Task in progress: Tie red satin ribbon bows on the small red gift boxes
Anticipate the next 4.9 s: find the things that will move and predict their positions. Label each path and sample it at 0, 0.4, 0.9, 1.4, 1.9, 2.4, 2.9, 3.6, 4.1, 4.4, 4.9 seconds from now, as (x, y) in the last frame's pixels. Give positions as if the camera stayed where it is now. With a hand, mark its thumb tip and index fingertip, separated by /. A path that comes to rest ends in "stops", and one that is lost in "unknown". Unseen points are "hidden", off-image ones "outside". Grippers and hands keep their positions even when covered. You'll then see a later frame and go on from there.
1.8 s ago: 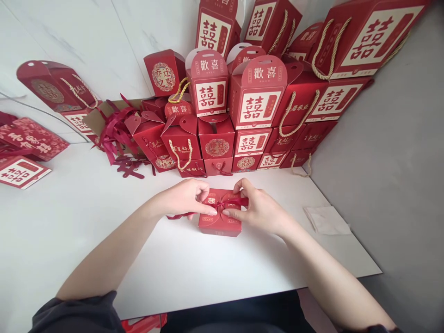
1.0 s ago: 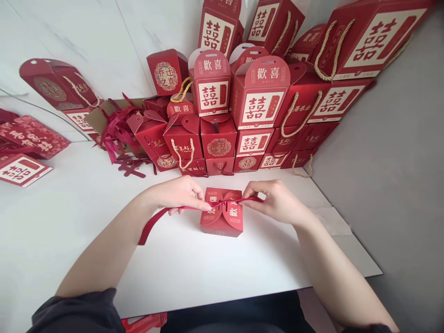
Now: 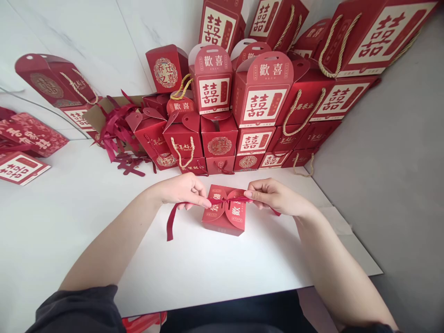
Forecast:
left hand: (213, 206)/(201, 208) (215, 205)/(207, 211) (209, 213)/(202, 212) (206, 212)/(199, 209) (226, 205)/(221, 201) (218, 207)/(205, 207) (214, 207)/(207, 217) (199, 215)/(199, 219) (223, 204)/(223, 207) (226, 207)/(232, 200) (231, 206)/(230, 206)
right hand: (245, 192)/(257, 204) (246, 199)/(253, 209) (248, 195)/(246, 201) (277, 215)/(268, 210) (241, 201)/(239, 202) (240, 194)/(240, 194) (247, 197)/(252, 210) (254, 205)/(257, 210) (259, 214)/(262, 218) (249, 206)/(244, 210) (231, 201)/(223, 199)

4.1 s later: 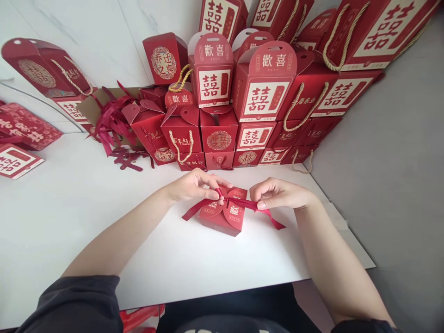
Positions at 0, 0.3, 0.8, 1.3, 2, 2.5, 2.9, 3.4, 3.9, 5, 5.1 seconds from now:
red satin ribbon: (226, 199) (229, 196) (225, 195) (227, 194) (222, 198) (222, 194) (232, 196) (236, 197) (228, 194) (225, 197) (225, 197)
left hand: (222, 199)/(221, 202) (224, 202)/(230, 195) (229, 201)/(229, 201) (228, 201)/(218, 196) (224, 198)/(218, 196) (223, 194)/(227, 193) (226, 193)/(228, 198) (228, 194)/(228, 199) (226, 194)/(219, 195) (209, 195)/(216, 200) (205, 193)/(217, 202)
right hand: (257, 209)/(260, 213) (248, 201)/(243, 205) (230, 196)/(221, 194) (233, 188)/(233, 193) (232, 201)/(228, 206) (231, 200)/(232, 197) (231, 192)/(228, 194) (231, 195)/(235, 198) (233, 192)/(237, 198) (236, 189)/(240, 195) (236, 188)/(238, 195)

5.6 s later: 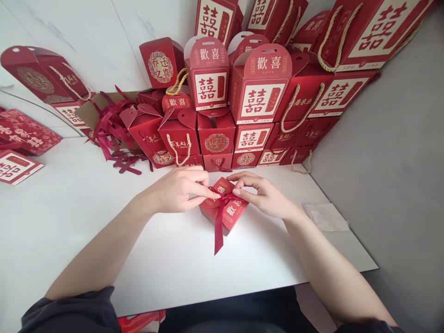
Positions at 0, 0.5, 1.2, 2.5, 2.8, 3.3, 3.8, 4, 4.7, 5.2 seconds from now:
small flat red gift box with petal flaps: (224, 206) (223, 206) (224, 207) (219, 206) (219, 205) (217, 203) (218, 206) (219, 207) (219, 206) (214, 204)
red satin ribbon: (224, 199) (224, 199) (225, 200) (221, 197) (221, 195) (219, 192) (220, 196) (221, 197) (220, 199) (215, 195)
left hand: (207, 193)/(220, 198) (212, 195)/(209, 198) (216, 199)/(213, 202) (209, 205)/(193, 197) (209, 198)/(195, 197) (214, 189)/(190, 196) (216, 194)/(195, 195) (216, 206)/(196, 196) (215, 211)/(194, 198) (208, 197)/(194, 196)
right hand: (234, 191)/(237, 197) (235, 189)/(239, 201) (234, 188)/(234, 199) (237, 186)/(242, 198) (237, 185)/(239, 196) (240, 193)/(249, 215) (250, 222)/(254, 233) (253, 195)/(250, 198) (238, 191)/(242, 202) (238, 180)/(234, 189)

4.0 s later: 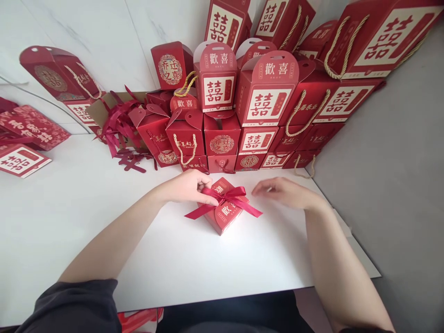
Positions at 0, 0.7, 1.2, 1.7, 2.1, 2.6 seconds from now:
small flat red gift box with petal flaps: (222, 206) (223, 207) (220, 205) (213, 202) (214, 202) (217, 202)
red satin ribbon: (224, 197) (224, 200) (221, 196) (214, 191) (216, 190) (218, 192)
left hand: (219, 206)/(200, 195) (218, 210)/(197, 197) (212, 197)/(198, 195) (215, 181)/(209, 176) (203, 180)/(194, 179) (207, 204)/(204, 215)
right hand: (256, 196)/(253, 199) (242, 192)/(245, 203) (242, 181)/(237, 189) (238, 186)/(243, 187) (247, 201)/(251, 197) (237, 190)/(243, 202)

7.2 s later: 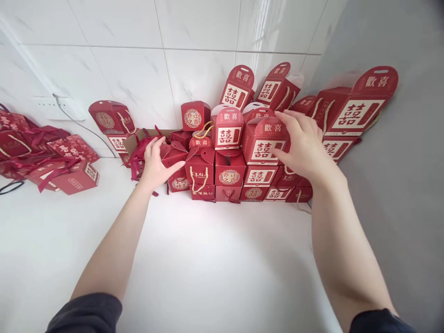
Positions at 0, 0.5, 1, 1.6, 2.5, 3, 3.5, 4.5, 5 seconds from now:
red gift box with red cord handle: (173, 161) (164, 159) (217, 218) (224, 222) (217, 216) (220, 220) (223, 221) stops
red satin ribbon: hidden hidden hidden hidden hidden hidden (161, 167) (237, 195) (296, 208)
left hand: (183, 164)/(168, 139) (167, 159)/(149, 137) (208, 243)/(209, 172) (220, 246)/(211, 204) (220, 234)/(211, 194) (187, 185)/(181, 178) (167, 165)/(162, 171) (229, 224)/(228, 222) (223, 260)/(219, 244)
right hand: (272, 148)/(274, 114) (279, 189)/(270, 170) (256, 217)/(243, 208) (239, 220)/(240, 231) (226, 214)/(217, 202) (229, 212)/(225, 209) (241, 213)/(239, 212) (255, 171)/(252, 172) (363, 144)/(366, 141)

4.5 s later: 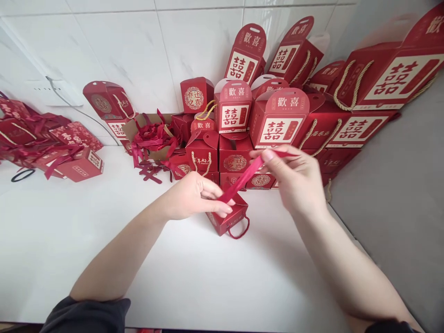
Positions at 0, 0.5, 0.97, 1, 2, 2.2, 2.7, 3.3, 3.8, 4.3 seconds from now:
red gift box with red cord handle: (228, 213) (228, 213) (227, 208) (227, 208) (218, 213) (217, 213) (217, 213) (218, 210) (217, 210) (220, 214)
red satin ribbon: (241, 180) (312, 195) (340, 205) (331, 201) (260, 216) (262, 213) (259, 214) (259, 210) (247, 212) (273, 252)
left hand: (232, 212)/(231, 210) (225, 251)/(221, 233) (234, 222)/(230, 181) (232, 222)/(231, 181) (221, 199)/(225, 197) (221, 198)/(225, 197) (224, 197)/(225, 201) (217, 213)/(216, 181) (207, 206)/(215, 180) (209, 208)/(218, 188)
right hand: (264, 152)/(259, 154) (408, 114)/(419, 106) (417, 103)/(368, 138) (417, 103)/(368, 138) (238, 207)/(241, 206) (241, 206)/(241, 203) (235, 200)/(238, 199) (234, 181)/(232, 181) (223, 193)/(227, 191) (218, 194)/(219, 194)

